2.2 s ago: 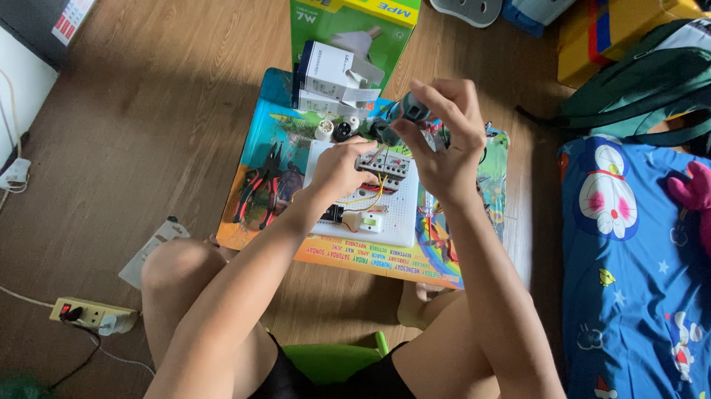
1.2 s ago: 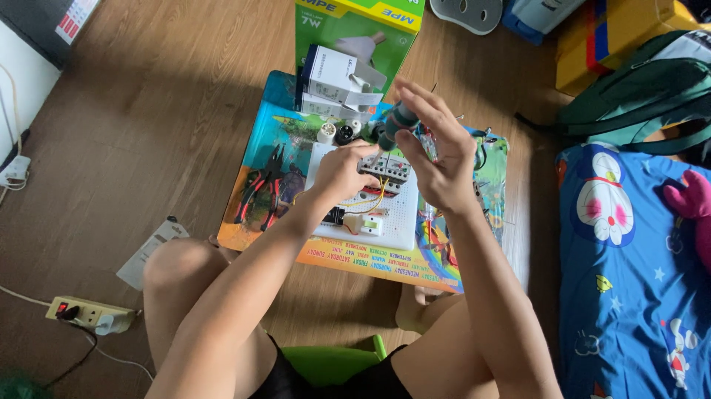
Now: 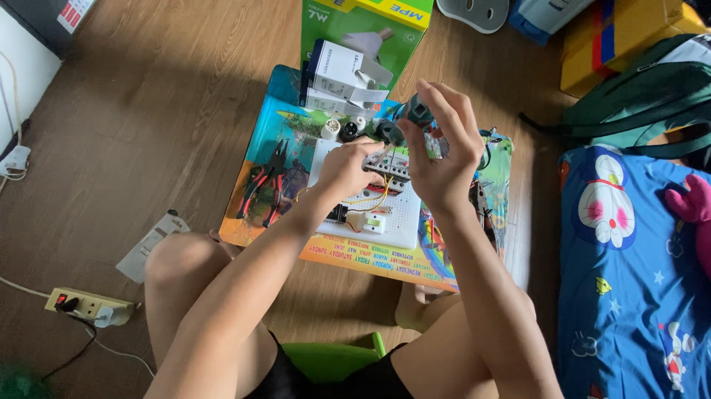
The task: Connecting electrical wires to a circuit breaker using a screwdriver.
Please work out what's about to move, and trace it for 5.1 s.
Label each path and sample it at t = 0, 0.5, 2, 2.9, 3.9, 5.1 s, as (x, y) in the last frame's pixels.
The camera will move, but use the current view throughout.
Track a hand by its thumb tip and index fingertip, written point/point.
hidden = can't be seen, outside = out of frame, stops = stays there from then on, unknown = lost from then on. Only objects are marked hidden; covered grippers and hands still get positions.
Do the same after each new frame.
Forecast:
right hand: (400, 115)/(419, 81) (408, 121)/(413, 84) (396, 132)/(402, 96) (409, 121)/(414, 83) (395, 115)/(420, 84) (395, 118)/(411, 89)

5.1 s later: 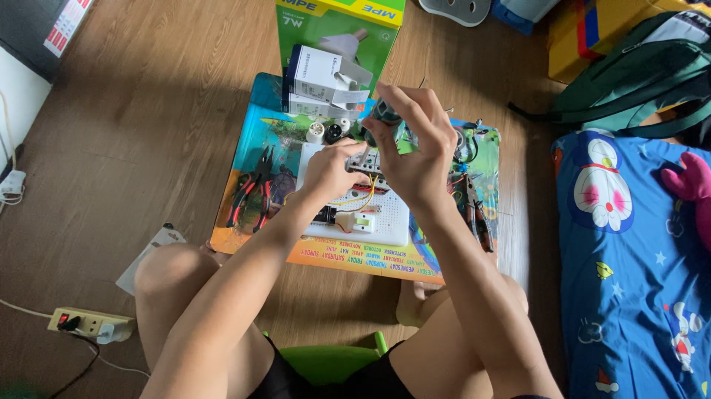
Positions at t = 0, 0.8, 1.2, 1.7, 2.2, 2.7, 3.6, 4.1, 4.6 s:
teal and grey screwdriver: (384, 115) (402, 117) (400, 117) (401, 114) (395, 115) (396, 115) (401, 121) stops
left hand: (366, 179)/(369, 144) (369, 172)/(366, 146) (370, 172)/(369, 148) (372, 171)/(366, 144) (368, 172)/(365, 152) (367, 172)/(365, 152) (356, 182)/(356, 184) (344, 180)/(350, 183) (350, 180)/(354, 182)
right hand: (366, 116)/(378, 86) (395, 124)/(395, 85) (381, 113)/(396, 84) (395, 117)/(391, 89) (377, 113)/(395, 83) (374, 108)/(395, 81) (387, 122)/(409, 85) (386, 124)/(406, 92) (380, 118)/(408, 86)

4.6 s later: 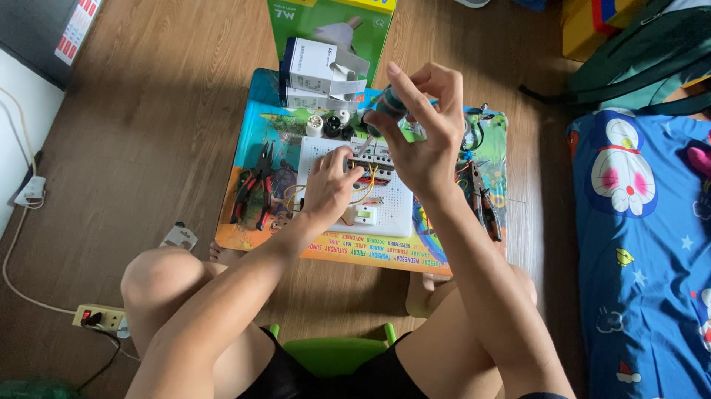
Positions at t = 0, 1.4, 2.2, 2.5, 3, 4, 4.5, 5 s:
yellow wire with stripped end: (360, 190) (360, 190) (360, 190) (360, 190) (360, 190) (326, 172) (316, 169) (323, 171)
left hand: (350, 171)/(354, 174) (349, 175)/(354, 178) (344, 174)/(352, 167) (347, 175)/(351, 168) (346, 171)/(351, 171) (341, 134)/(349, 140) (346, 129)/(354, 142) (354, 138)/(358, 140)
right hand: (368, 105)/(391, 70) (371, 111)/(394, 70) (376, 105)/(406, 75) (377, 119)/(390, 80) (378, 112)/(393, 80) (371, 121)/(365, 115) (368, 126)/(363, 128) (372, 130)/(368, 131)

